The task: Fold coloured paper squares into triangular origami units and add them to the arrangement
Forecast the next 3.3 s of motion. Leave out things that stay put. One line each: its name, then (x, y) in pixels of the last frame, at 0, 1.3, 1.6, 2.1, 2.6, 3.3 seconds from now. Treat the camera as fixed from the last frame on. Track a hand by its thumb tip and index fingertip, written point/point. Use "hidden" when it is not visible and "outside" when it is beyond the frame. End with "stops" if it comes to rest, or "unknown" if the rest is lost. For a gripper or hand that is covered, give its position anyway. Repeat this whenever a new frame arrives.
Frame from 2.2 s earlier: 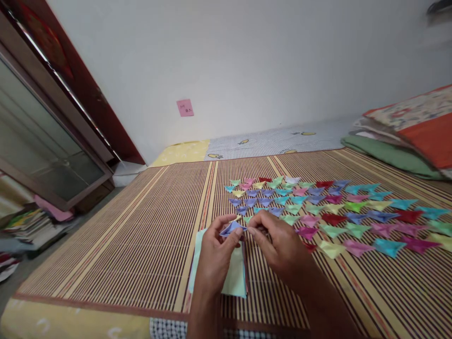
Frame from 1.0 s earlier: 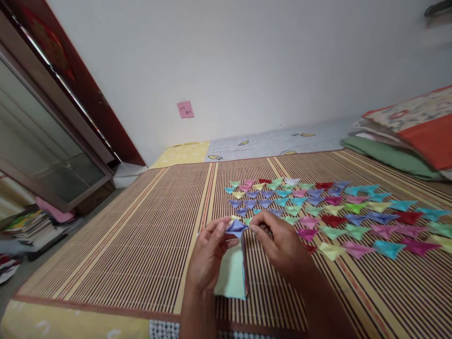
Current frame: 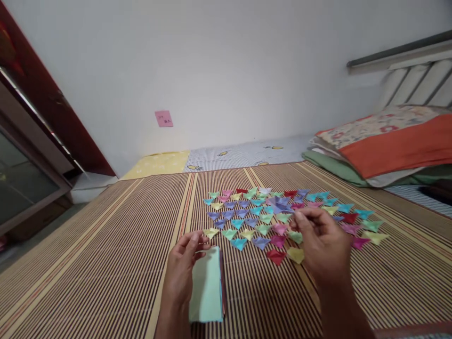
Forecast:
blue-violet origami unit: (282, 204) hidden (278, 186) stops
left hand: (199, 231)/(202, 231) (216, 229)/(218, 232) (214, 230)/(217, 233) (215, 230)/(218, 233) (197, 231)/(198, 230) (128, 245)/(134, 240)

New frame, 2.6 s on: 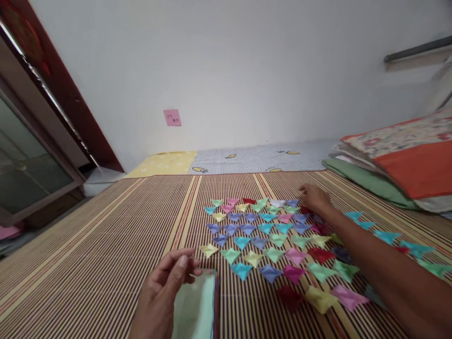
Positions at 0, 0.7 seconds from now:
left hand: (186, 256)/(190, 251) (94, 271)/(107, 261)

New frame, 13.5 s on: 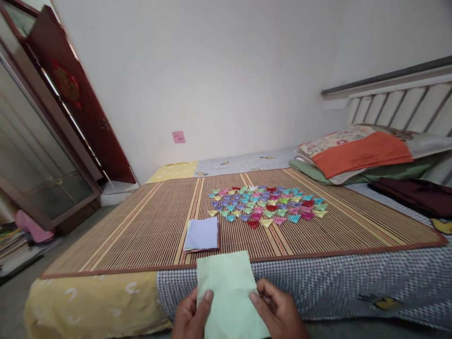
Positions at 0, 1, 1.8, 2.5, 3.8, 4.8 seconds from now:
light green paper square: (228, 294) (227, 289) (229, 278) (228, 295) (221, 284) (222, 277)
left hand: (214, 289)/(221, 286) (202, 283)/(199, 300) (205, 290)/(199, 304) (228, 302)/(231, 308) (217, 287)/(220, 290) (223, 292)/(227, 292)
right hand: (250, 290)/(255, 308) (248, 284)/(252, 302) (251, 286)/(259, 298) (244, 290)/(248, 279) (253, 304)/(235, 281) (239, 295)/(246, 302)

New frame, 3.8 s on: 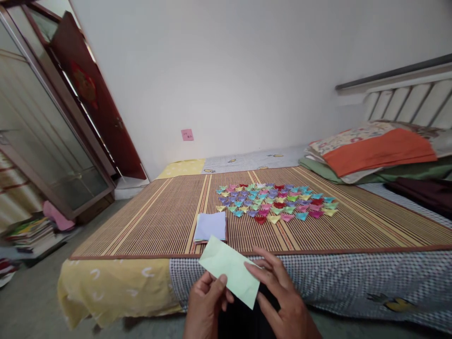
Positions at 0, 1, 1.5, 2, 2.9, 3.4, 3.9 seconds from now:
light green paper square: (231, 270) (232, 264) (237, 274) (242, 288) (227, 276) (230, 270) (237, 271)
left hand: (228, 272)/(230, 275) (233, 276)/(236, 278) (238, 280)/(237, 284) (235, 279)/(251, 306) (222, 266)/(227, 261) (229, 269)/(236, 266) (241, 280)/(246, 281)
right hand: (260, 289)/(245, 267) (248, 280)/(254, 288) (244, 279)/(244, 288) (252, 281)/(251, 294) (266, 275)/(257, 277) (251, 283)/(244, 290) (253, 277)/(255, 289)

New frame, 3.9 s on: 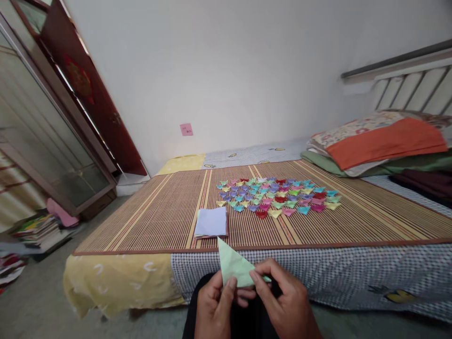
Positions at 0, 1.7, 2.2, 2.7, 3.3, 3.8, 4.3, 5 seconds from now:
light green paper square: (237, 266) (257, 291) (270, 269) (246, 225) (230, 195) (234, 198) (231, 198) (233, 201)
right hand: (253, 272)/(255, 284) (254, 292)/(263, 296) (260, 263)/(266, 273) (234, 227)/(238, 238) (241, 183)/(236, 188) (235, 187)/(234, 192) (234, 190)/(233, 194) (234, 191)/(234, 194)

